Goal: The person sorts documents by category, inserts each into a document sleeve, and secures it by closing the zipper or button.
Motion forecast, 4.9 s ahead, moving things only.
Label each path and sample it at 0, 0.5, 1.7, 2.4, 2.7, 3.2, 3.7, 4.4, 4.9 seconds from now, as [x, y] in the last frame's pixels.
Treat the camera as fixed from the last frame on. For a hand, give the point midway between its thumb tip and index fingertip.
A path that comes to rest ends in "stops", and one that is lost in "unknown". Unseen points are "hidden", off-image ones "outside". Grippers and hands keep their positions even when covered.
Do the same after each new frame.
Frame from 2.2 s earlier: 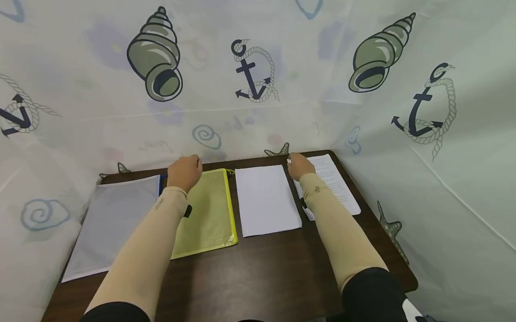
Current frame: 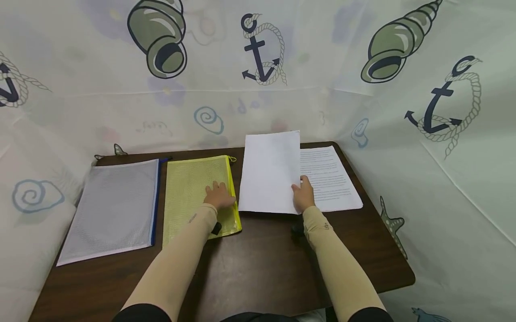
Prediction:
blank white paper stack: [271, 174] [266, 178] [259, 189] [257, 191] [256, 192] [250, 192] stops
right hand: [288, 180] [283, 186] [273, 192] [270, 189] [274, 194] [267, 193] [264, 198] [261, 199] [257, 198]

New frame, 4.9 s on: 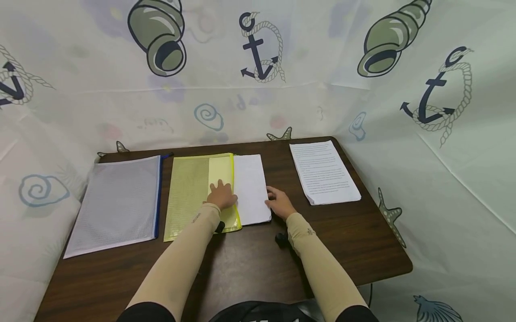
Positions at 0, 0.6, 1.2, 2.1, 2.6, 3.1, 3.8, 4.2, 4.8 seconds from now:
right hand: [259, 193] [253, 193] [254, 193] [250, 194] [247, 195] [246, 195] [243, 195] stops

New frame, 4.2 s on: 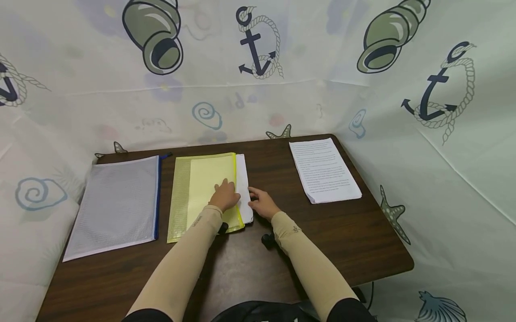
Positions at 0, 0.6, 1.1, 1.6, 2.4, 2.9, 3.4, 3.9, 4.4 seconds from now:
right hand: [241, 194] [240, 195] [237, 195] [238, 195] [234, 196] [240, 183] [238, 160] [239, 150] [237, 164]

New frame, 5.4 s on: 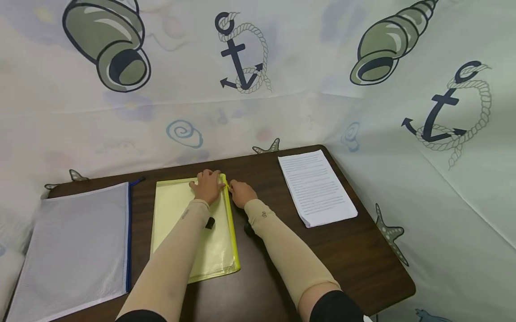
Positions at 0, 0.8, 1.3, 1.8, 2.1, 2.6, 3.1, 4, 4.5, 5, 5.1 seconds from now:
yellow zipper document sleeve: [194, 226] [197, 233] [193, 236] stops
right hand: [223, 190] [224, 194] [227, 206] [226, 206] [229, 212] [230, 215] [232, 221] [232, 231] [233, 231] stops

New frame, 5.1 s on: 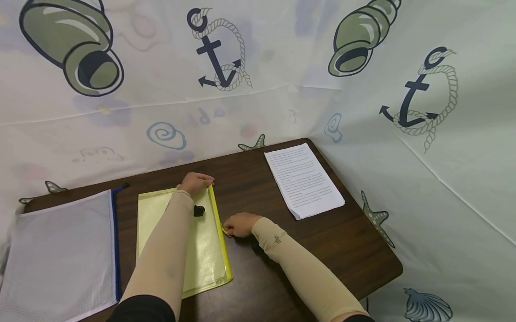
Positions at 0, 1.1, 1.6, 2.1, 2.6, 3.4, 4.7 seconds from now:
right hand: [223, 234] [227, 242] [228, 246] [231, 256] [230, 255] [234, 264] unknown

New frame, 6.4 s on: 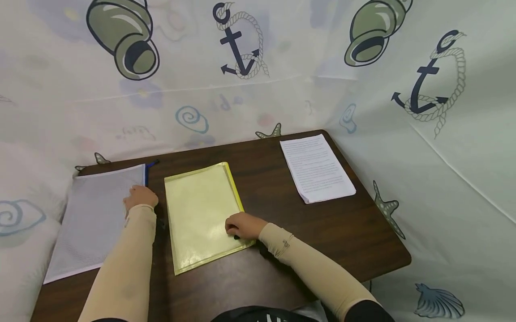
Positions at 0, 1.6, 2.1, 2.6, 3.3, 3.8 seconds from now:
printed paper stack: [316, 167] [313, 167] [315, 170] [312, 168] [292, 167] [283, 168]
clear mesh sleeve with blue zipper: [99, 219] [100, 221] [94, 229] [94, 226] [115, 217] [129, 214]
left hand: [144, 192] [139, 199] [134, 198] [131, 198] [139, 200] [151, 199]
right hand: [222, 233] [332, 174] [331, 175] [326, 176] [306, 177] [297, 178]

